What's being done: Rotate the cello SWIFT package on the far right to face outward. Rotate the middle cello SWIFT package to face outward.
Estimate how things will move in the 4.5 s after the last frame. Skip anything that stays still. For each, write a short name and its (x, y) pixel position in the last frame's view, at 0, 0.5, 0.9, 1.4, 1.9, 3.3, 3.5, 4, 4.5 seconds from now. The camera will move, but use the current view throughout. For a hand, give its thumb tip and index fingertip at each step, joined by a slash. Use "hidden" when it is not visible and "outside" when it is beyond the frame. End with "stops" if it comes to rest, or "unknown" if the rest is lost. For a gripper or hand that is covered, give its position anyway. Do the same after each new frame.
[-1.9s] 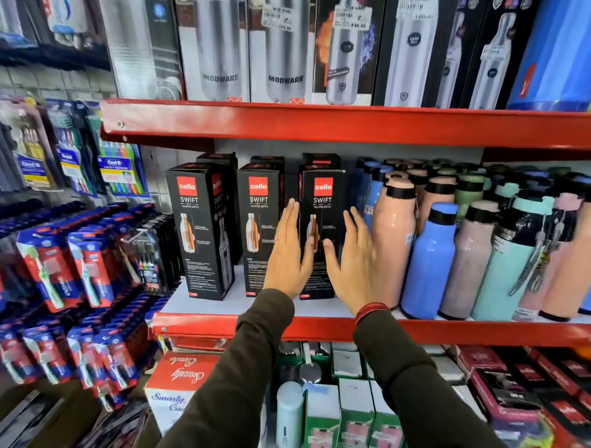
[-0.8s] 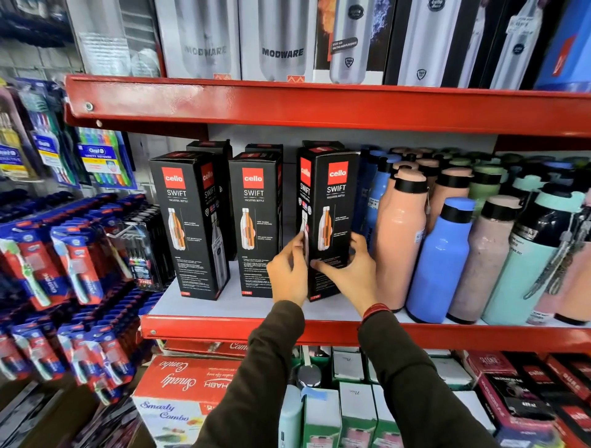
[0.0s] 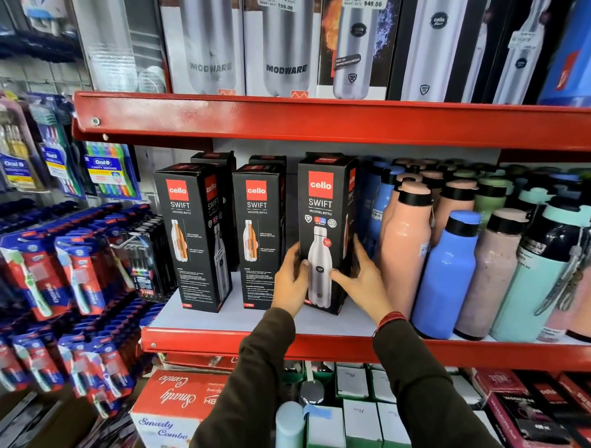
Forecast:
left hand: (304, 262)/(301, 243) (308, 267)/(304, 246) (309, 270)/(306, 247) (310, 271)/(306, 249) (308, 264)/(301, 246) (236, 265)/(249, 255) (234, 269)/(246, 256) (238, 265)/(235, 251) (243, 268)/(239, 257)
right hand: (329, 273)/(351, 235) (334, 272)/(342, 243) (339, 272)/(347, 242) (338, 272)/(346, 243) (348, 275)/(351, 263) (252, 283)/(275, 257) (245, 274)/(278, 254) (252, 276)/(283, 245) (272, 275)/(280, 241)

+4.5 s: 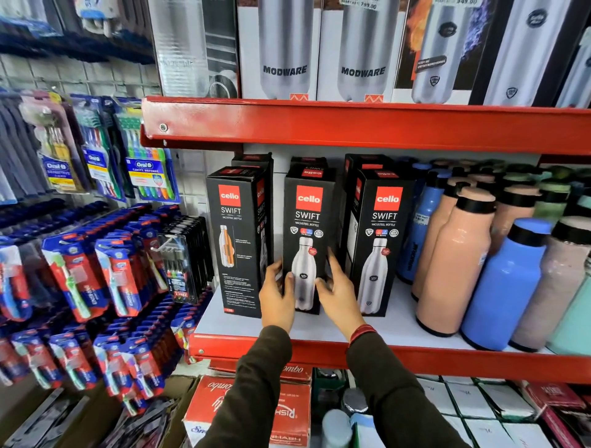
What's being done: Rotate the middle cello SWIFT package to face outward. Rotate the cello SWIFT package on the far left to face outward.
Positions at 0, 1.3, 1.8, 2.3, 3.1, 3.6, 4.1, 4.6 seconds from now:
black cello SWIFT bottle box: (239, 242) (239, 242) (242, 239) (254, 231) (248, 234) (244, 235) (244, 236) (240, 247)
left hand: (290, 274)/(284, 262) (246, 267)/(233, 244) (228, 277)/(228, 265) (202, 265)/(224, 262) (222, 267)/(224, 256) (225, 269)/(224, 258) (223, 268)/(223, 260) (213, 281)/(216, 277)
right hand: (319, 281)/(326, 247) (295, 274)/(294, 262) (256, 292)/(264, 265) (227, 279)/(262, 255) (249, 279)/(265, 244) (257, 277)/(265, 250) (255, 270)/(262, 257) (255, 285)/(263, 273)

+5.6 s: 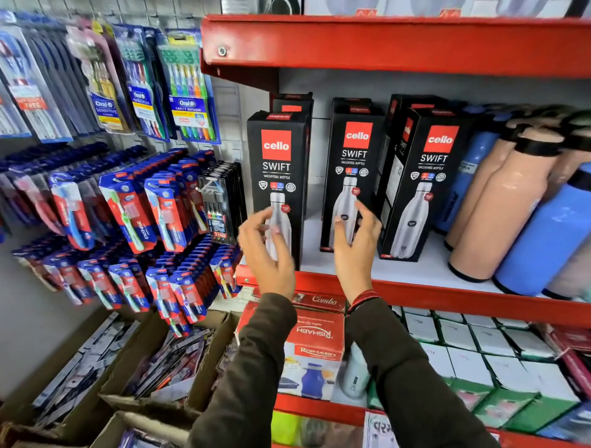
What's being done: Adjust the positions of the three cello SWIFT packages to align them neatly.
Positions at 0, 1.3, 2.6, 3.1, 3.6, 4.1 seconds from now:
black cello SWIFT bottle box: (420, 186) (420, 186) (422, 188) (415, 191) (424, 203) (429, 204)
black cello SWIFT bottle box: (351, 181) (350, 198) stops
left hand: (270, 226)/(269, 210) (324, 225)/(319, 213) (405, 216)/(391, 195) (397, 217)/(396, 215) (405, 233)/(393, 225) (409, 240)/(395, 233)
right hand: (340, 218)/(355, 202) (365, 233)/(367, 224) (439, 215)/(450, 204) (436, 218)/(435, 207) (447, 235)/(445, 225) (454, 246)/(451, 232)

